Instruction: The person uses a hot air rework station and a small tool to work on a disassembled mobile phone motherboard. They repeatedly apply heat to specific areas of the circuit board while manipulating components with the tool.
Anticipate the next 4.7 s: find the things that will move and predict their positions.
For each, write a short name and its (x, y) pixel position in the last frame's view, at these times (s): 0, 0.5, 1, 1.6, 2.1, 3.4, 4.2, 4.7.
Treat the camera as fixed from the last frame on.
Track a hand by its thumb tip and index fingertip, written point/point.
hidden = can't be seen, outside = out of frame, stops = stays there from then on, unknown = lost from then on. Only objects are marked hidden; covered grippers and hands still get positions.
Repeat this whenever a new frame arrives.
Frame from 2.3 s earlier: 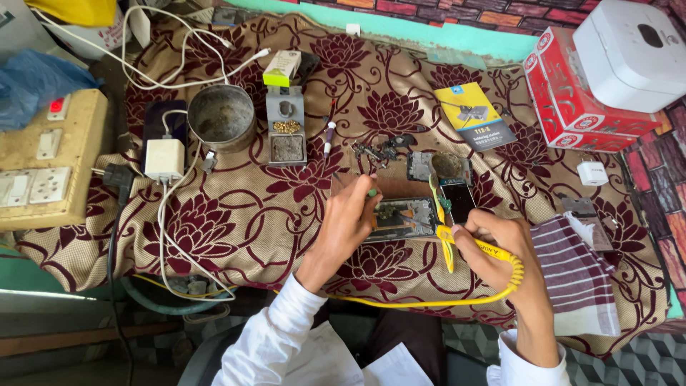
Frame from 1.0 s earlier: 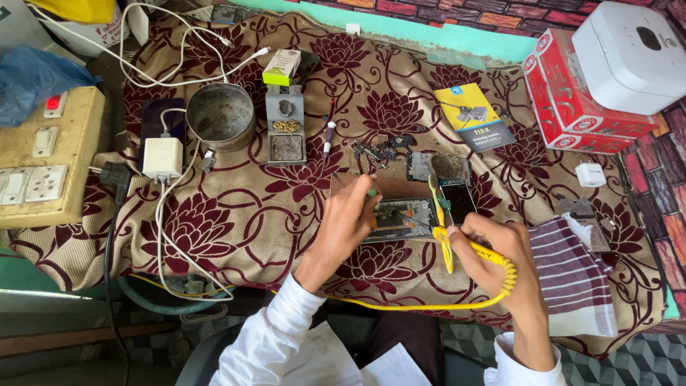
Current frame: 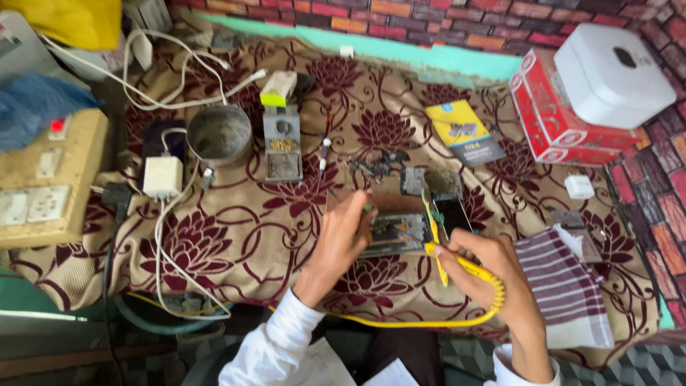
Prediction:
right hand: (437, 251)/(454, 260) (440, 252)/(452, 258) (437, 251)/(451, 259) (434, 254)/(451, 263) (432, 256)/(447, 265) (441, 253)/(457, 262) (451, 243)/(464, 253) (448, 245)/(463, 255)

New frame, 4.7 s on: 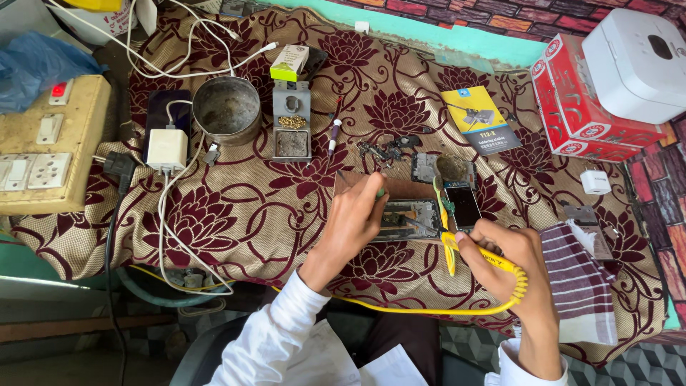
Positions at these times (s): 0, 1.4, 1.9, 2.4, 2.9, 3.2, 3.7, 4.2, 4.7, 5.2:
left hand: (384, 195)/(379, 187) (383, 195)/(380, 184) (384, 195)/(379, 185) (383, 196)/(382, 182) (390, 198)/(389, 181) (393, 198)/(395, 179) (387, 199)/(383, 189) (392, 202)/(394, 188) (385, 201)/(386, 180) (385, 197)/(383, 176)

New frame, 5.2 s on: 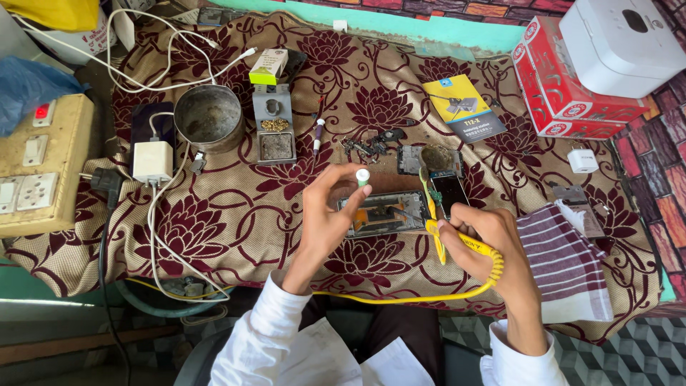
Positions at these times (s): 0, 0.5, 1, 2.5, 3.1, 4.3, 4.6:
small green and white screwdriver: (363, 181) (381, 182) (387, 185) (374, 188) (366, 194) stops
left hand: (367, 190)/(363, 170) (380, 221)/(379, 221) (384, 227)/(370, 246) (371, 203)/(366, 203) (375, 200)/(370, 181) (370, 197)/(367, 181) (370, 197)/(369, 182)

